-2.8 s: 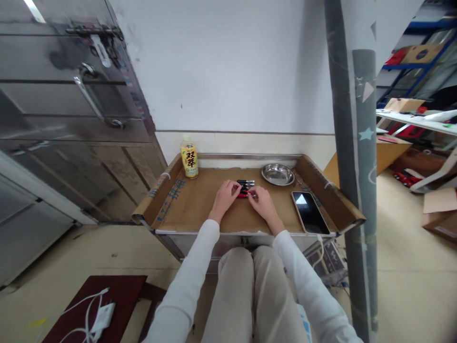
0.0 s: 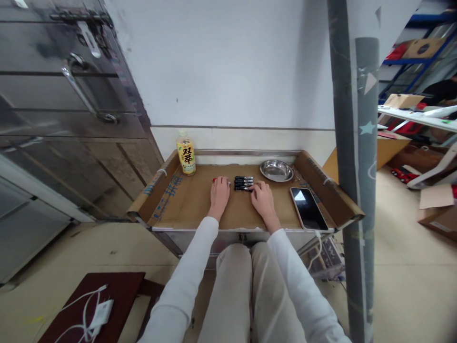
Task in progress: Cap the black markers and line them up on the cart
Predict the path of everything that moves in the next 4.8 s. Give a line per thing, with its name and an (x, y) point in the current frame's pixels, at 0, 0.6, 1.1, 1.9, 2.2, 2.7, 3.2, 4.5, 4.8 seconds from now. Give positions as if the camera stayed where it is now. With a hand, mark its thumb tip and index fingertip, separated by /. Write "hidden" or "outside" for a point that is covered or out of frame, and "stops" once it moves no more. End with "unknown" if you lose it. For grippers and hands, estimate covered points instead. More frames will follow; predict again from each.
black marker: (243, 189) (243, 188) (243, 189) (243, 191) (242, 188) (223, 185) (220, 185) stops
left hand: (227, 184)/(230, 182) (238, 192)/(240, 191) (241, 194)/(242, 194) (245, 194)/(244, 193) (243, 191)/(242, 190) (227, 186)/(226, 185) (225, 186)/(227, 179) (240, 190)/(243, 189) (242, 192)/(244, 191)
right hand: (255, 191)/(249, 189) (252, 192)/(250, 191) (247, 193)/(245, 193) (256, 188)/(253, 187) (249, 190)/(245, 183) (251, 191)/(254, 175) (252, 193)/(249, 186) (254, 189)/(254, 188) (253, 190)/(253, 189)

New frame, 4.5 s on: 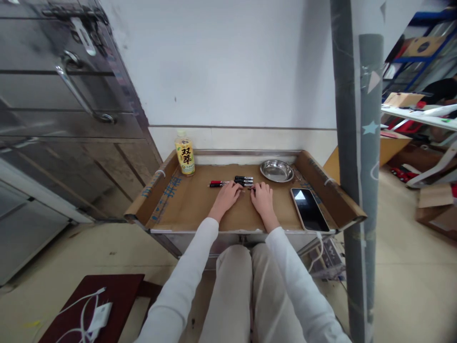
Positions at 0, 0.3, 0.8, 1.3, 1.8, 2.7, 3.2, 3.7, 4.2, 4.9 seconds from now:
black marker: (243, 185) (243, 185) (243, 185) (244, 186) (244, 190) (237, 187) (218, 188) stops
left hand: (240, 191)/(243, 190) (242, 193)/(244, 192) (242, 192)/(242, 193) (242, 191)/(244, 191) (244, 194)/(248, 187) (240, 187)/(242, 186) (224, 189)/(224, 187) (222, 190)/(222, 186) (223, 191)/(223, 186) (238, 186)/(240, 185)
right hand: (254, 190)/(254, 189) (253, 191)/(253, 190) (250, 192)/(250, 192) (246, 191)/(245, 192) (254, 187)/(252, 188) (245, 194)/(242, 177) (252, 191)/(251, 184) (251, 192)/(252, 183) (251, 192)/(251, 183) (253, 191)/(251, 187)

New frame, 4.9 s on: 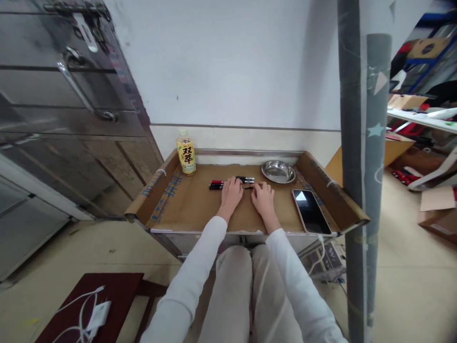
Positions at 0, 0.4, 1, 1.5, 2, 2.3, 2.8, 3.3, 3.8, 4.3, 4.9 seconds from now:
black marker: (246, 181) (246, 181) (246, 181) (246, 181) (246, 185) (245, 191) (239, 188) (221, 190) (219, 191) stops
left hand: (240, 186)/(241, 185) (240, 188)/(241, 189) (241, 190)/(242, 190) (244, 191)/(246, 190) (245, 191)/(249, 183) (248, 194)/(248, 192) (242, 189)/(243, 186) (226, 193)/(226, 190) (228, 193)/(228, 189) (230, 193)/(232, 189) (240, 186)/(240, 186)
right hand: (255, 192)/(252, 188) (252, 191)/(252, 190) (254, 191)/(253, 191) (250, 192)/(248, 192) (257, 188)/(255, 188) (260, 188)/(258, 188) (250, 194)/(244, 178) (254, 191)/(254, 183) (254, 188)/(249, 180) (253, 187)/(252, 185) (250, 187)/(249, 186)

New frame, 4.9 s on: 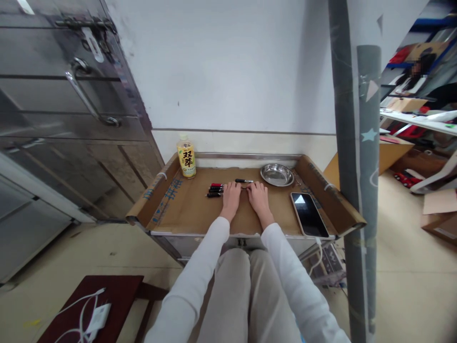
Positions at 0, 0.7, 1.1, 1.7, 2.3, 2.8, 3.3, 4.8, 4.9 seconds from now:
black marker: (244, 180) (244, 180) (244, 180) (245, 181) (243, 189) (244, 189) (230, 189) (218, 197) (218, 197)
left hand: (239, 188)/(240, 189) (241, 189)/(244, 189) (240, 190)/(244, 189) (241, 188)/(248, 180) (243, 193)/(245, 190) (243, 193)/(247, 189) (235, 193)/(236, 189) (238, 205)/(242, 202) (238, 205)/(242, 203)
right hand: (249, 189)/(249, 189) (249, 190)/(249, 189) (248, 190)/(248, 190) (254, 190)/(251, 190) (258, 190)/(255, 189) (257, 191)/(253, 190) (246, 195)/(252, 177) (250, 198)/(248, 195) (250, 198)/(248, 195)

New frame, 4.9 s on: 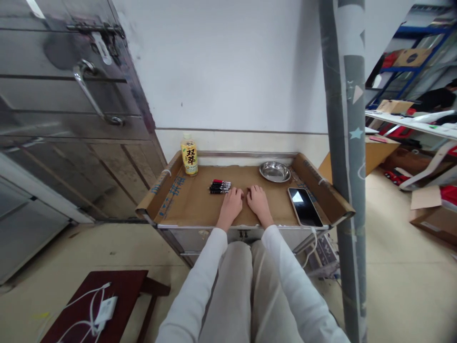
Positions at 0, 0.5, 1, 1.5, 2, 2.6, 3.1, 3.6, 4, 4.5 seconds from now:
black marker: (220, 192) (220, 192) (220, 192) (242, 181) (236, 174) (246, 182) (245, 184) stops
left hand: (238, 199)/(242, 197) (239, 198)/(242, 196) (220, 196)/(219, 194) (242, 182)/(242, 169) (233, 172)/(231, 166) (242, 184)/(240, 182) (240, 185)/(241, 184) (239, 187)/(238, 186) (238, 184)/(237, 184) (219, 187)/(220, 184)
right hand: (250, 193)/(248, 190) (250, 193)/(248, 190) (248, 189)/(246, 189) (242, 184)/(242, 185) (247, 181)/(248, 178) (247, 180)/(251, 182) (249, 185)/(247, 186) (250, 186)/(246, 184) (249, 185)/(247, 186) (245, 189)/(239, 187)

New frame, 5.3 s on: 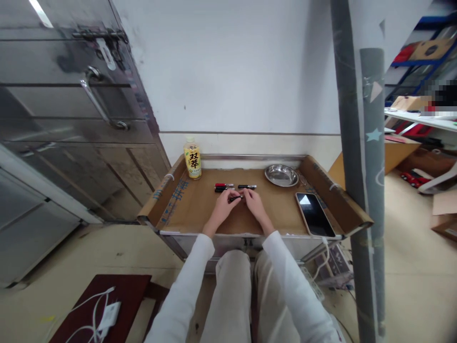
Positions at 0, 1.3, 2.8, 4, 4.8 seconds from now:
black marker: (236, 197) (247, 191) stops
left hand: (239, 199)/(238, 196) (244, 195)/(247, 194) (248, 194)/(247, 194) (243, 190)/(242, 191) (225, 198)/(225, 197)
right hand: (243, 189)/(238, 194) (260, 190)/(259, 186) (254, 190)/(255, 181) (257, 191)/(256, 191) (239, 190)/(237, 191)

